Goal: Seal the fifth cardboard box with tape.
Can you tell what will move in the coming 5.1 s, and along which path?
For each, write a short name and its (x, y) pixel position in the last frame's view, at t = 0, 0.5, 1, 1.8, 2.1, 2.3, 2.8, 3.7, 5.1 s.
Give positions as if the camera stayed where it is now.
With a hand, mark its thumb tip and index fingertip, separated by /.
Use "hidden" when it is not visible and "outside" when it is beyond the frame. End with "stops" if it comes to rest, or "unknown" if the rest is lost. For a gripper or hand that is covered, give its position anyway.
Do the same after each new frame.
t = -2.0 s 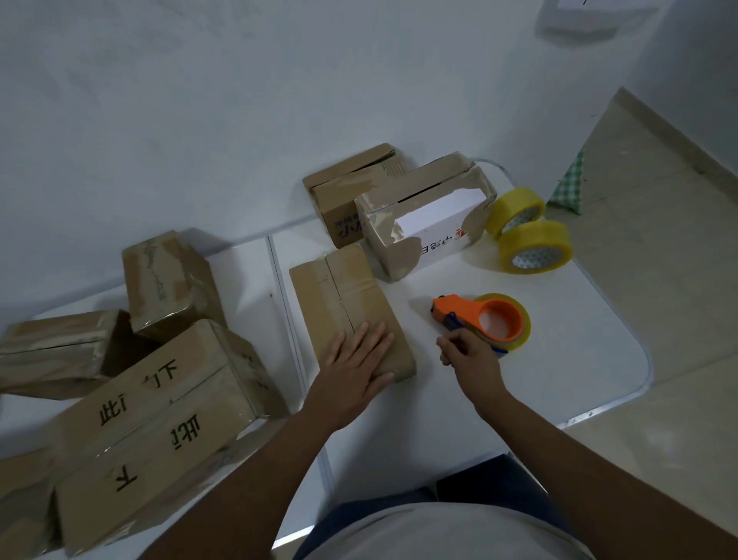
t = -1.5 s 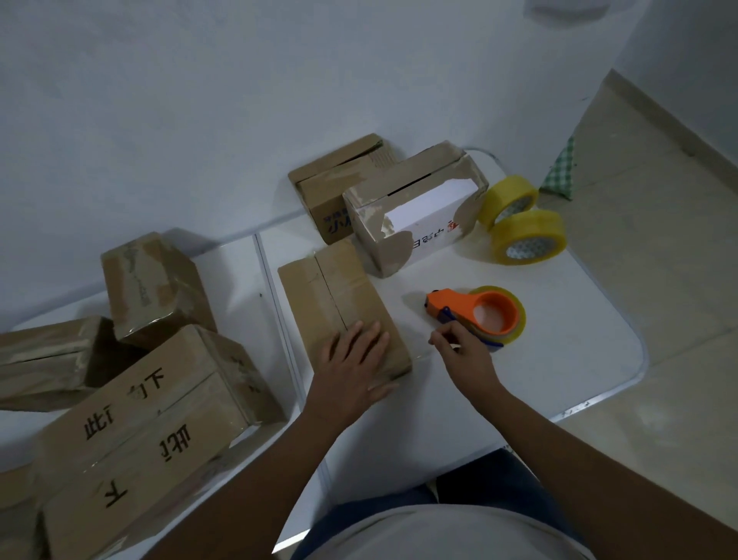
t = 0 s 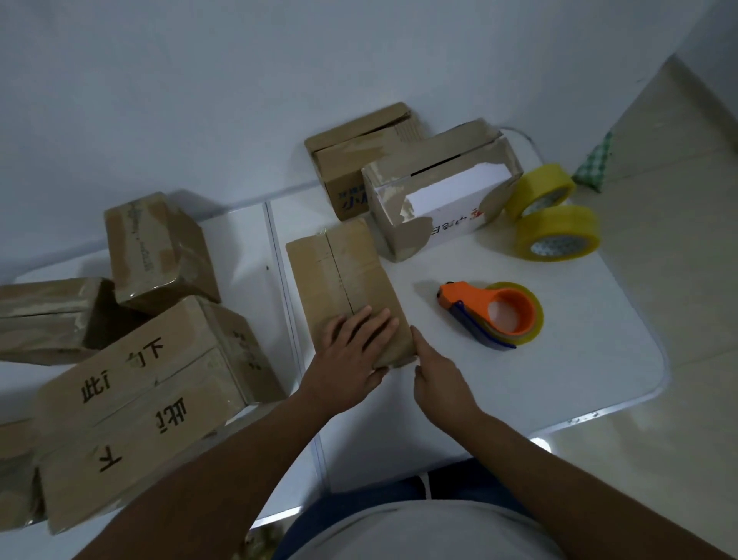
plain brown cardboard box: (348, 296) (348, 297) (357, 319) (364, 315) (364, 313) (365, 311) (366, 311) (358, 316) (351, 310)
left hand: (387, 368)/(389, 321) (393, 378)/(390, 320) (315, 345)/(324, 337) (308, 394)/(318, 391) (312, 386)/(320, 385) (319, 376)/(328, 375) (322, 376)/(328, 375) (325, 371)/(315, 349) (407, 371)/(394, 317)
right hand: (413, 363)/(413, 326) (410, 350)/(406, 315) (385, 395)/(376, 331) (346, 397)/(347, 338) (343, 397)/(343, 336) (363, 406)/(346, 337) (369, 404)/(346, 336) (337, 386)/(339, 333) (421, 338)/(432, 332)

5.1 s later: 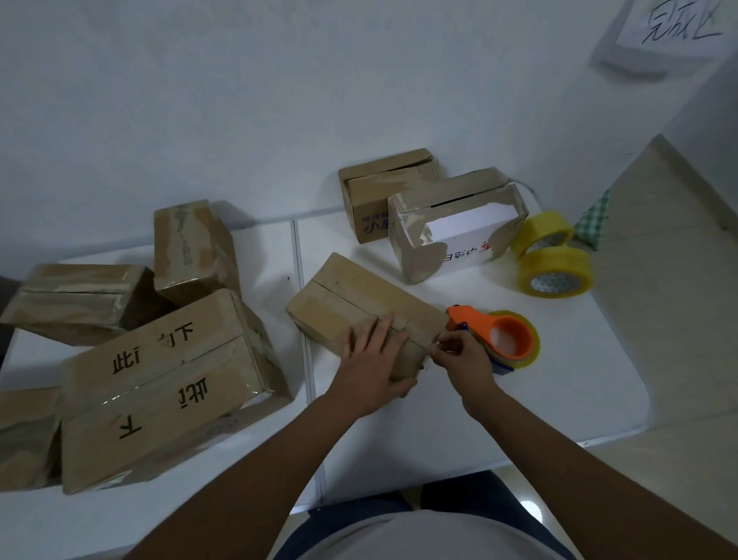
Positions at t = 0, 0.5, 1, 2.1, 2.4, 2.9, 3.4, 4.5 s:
left hand: (412, 378)/(404, 328) (399, 395)/(406, 338) (377, 386)/(393, 338) (409, 376)/(391, 337) (410, 381)/(396, 333) (409, 372)/(398, 346) (402, 379)/(399, 336) (432, 294)/(444, 306)
right hand: (427, 349)/(438, 343) (428, 369)/(436, 366) (422, 375)/(427, 373) (466, 381)/(462, 369) (458, 385)/(448, 377) (479, 372)/(466, 364) (473, 349)/(491, 343) (487, 317)/(490, 333)

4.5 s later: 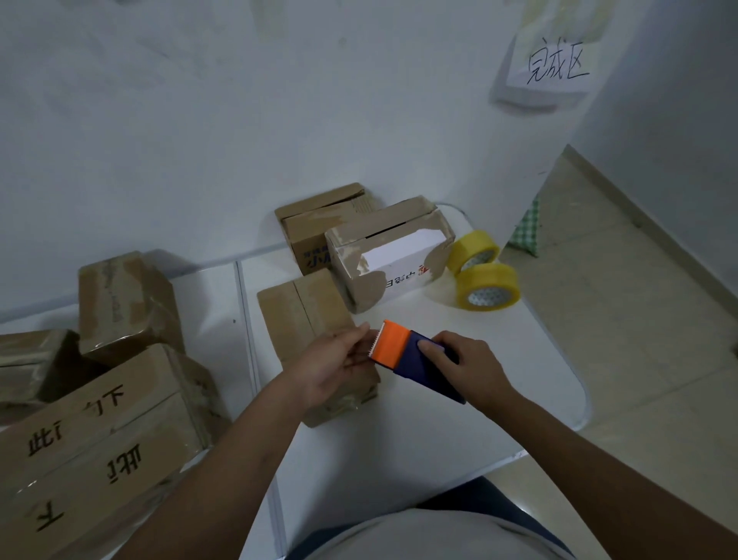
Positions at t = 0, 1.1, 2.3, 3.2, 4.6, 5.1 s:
orange and blue tape dispenser: (417, 361) (441, 366) (434, 355) (408, 378) (404, 386) (416, 383)
left hand: (368, 325)/(381, 335) (288, 367)/(294, 367) (269, 410)/(275, 412) (278, 392)/(253, 398) (285, 423)/(318, 393) (360, 381)/(357, 345)
right hand: (421, 341)/(427, 355) (418, 351)/(441, 352) (410, 348)/(439, 338) (381, 369)/(416, 364) (380, 374)/(413, 373) (395, 383)/(425, 370)

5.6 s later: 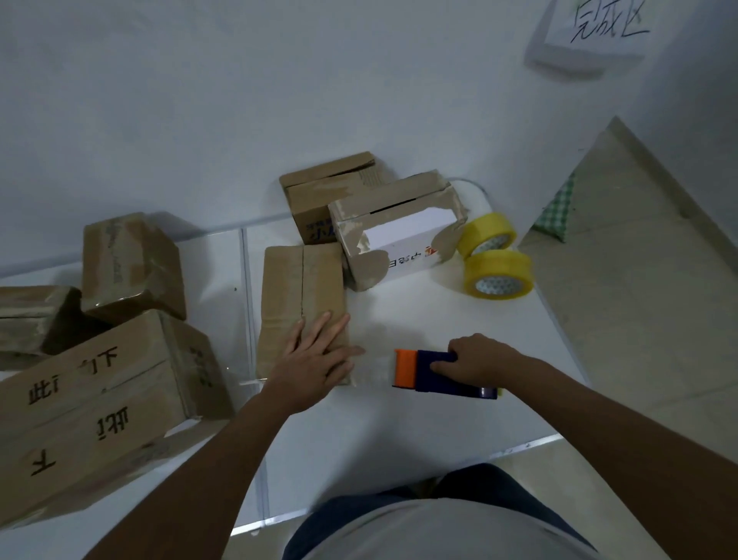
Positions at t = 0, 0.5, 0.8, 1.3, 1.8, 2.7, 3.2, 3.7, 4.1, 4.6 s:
plain brown cardboard box: (303, 315) (299, 314) (298, 315) (298, 316) (296, 316) (295, 315) (296, 314) (293, 316) (315, 325) (327, 339)
orange and blue tape dispenser: (446, 373) (423, 362) (442, 330) (425, 341) stops
left hand: (348, 361)/(359, 347) (349, 359)/(352, 354) (349, 358)/(353, 352) (350, 359)/(355, 341) (332, 364)/(339, 336) (340, 388)/(341, 333) (333, 376)/(338, 334) (333, 377)/(339, 335) (344, 397)/(358, 347) (314, 341)/(320, 317)
right hand: (427, 363)/(452, 363) (406, 346)/(432, 348) (431, 320)/(459, 321) (377, 368)/(373, 376) (381, 368)/(380, 367) (371, 346)/(370, 348) (351, 337)/(351, 335) (344, 358)/(350, 335) (358, 387)/(357, 357) (369, 400)/(380, 356)

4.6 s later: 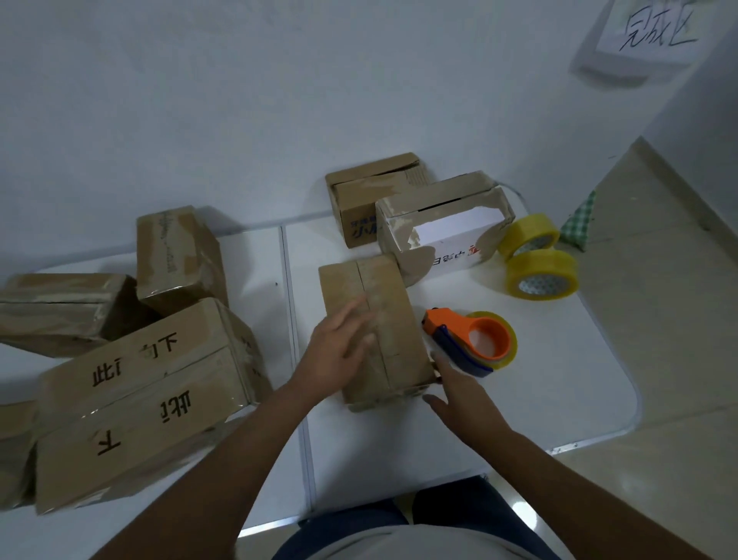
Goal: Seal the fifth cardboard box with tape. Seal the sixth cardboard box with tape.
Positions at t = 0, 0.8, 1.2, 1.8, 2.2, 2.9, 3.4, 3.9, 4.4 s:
plain brown cardboard box: (376, 333) (380, 328) (377, 327) (378, 327) (377, 327) (362, 325) (307, 270) (280, 251) (283, 252)
left hand: (371, 332)/(375, 309) (323, 408)/(324, 404) (328, 392)/(332, 389) (324, 383)/(335, 384) (344, 405)/(340, 383) (337, 360)/(341, 325) (302, 317)/(320, 276) (310, 293)/(318, 256) (381, 306)/(396, 280)
right hand: (420, 393)/(428, 351) (356, 408)/(352, 352) (349, 401)/(349, 351) (350, 405)/(349, 352) (351, 406)/(351, 352) (395, 326)/(394, 319) (360, 283)/(362, 275) (419, 301)/(423, 295) (463, 338)/(474, 336)

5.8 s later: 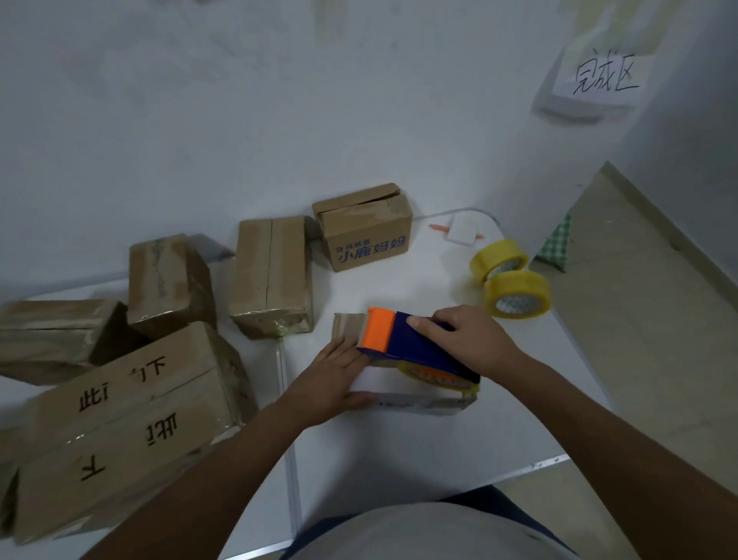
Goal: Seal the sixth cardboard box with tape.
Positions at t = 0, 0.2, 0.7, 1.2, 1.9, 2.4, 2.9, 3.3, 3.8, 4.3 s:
orange and blue tape dispenser: (417, 348) (418, 349) (414, 347) (415, 343) (430, 345) (435, 348) (439, 322) (415, 339) (409, 339) (407, 338)
left hand: (381, 393)/(382, 345) (377, 372)/(386, 343) (357, 321)/(370, 331) (351, 327)/(362, 332) (309, 331)/(315, 332) (324, 327)/(326, 330) (313, 303)/(317, 305) (303, 343)/(307, 344) (321, 353)/(327, 353) (333, 364)/(327, 369)
right hand: (411, 312)/(431, 342) (410, 317)/(428, 338) (405, 318)/(425, 335) (402, 313)/(420, 330) (399, 318)/(440, 330) (400, 315)/(443, 329) (411, 282)/(445, 308) (383, 313)/(420, 324) stops

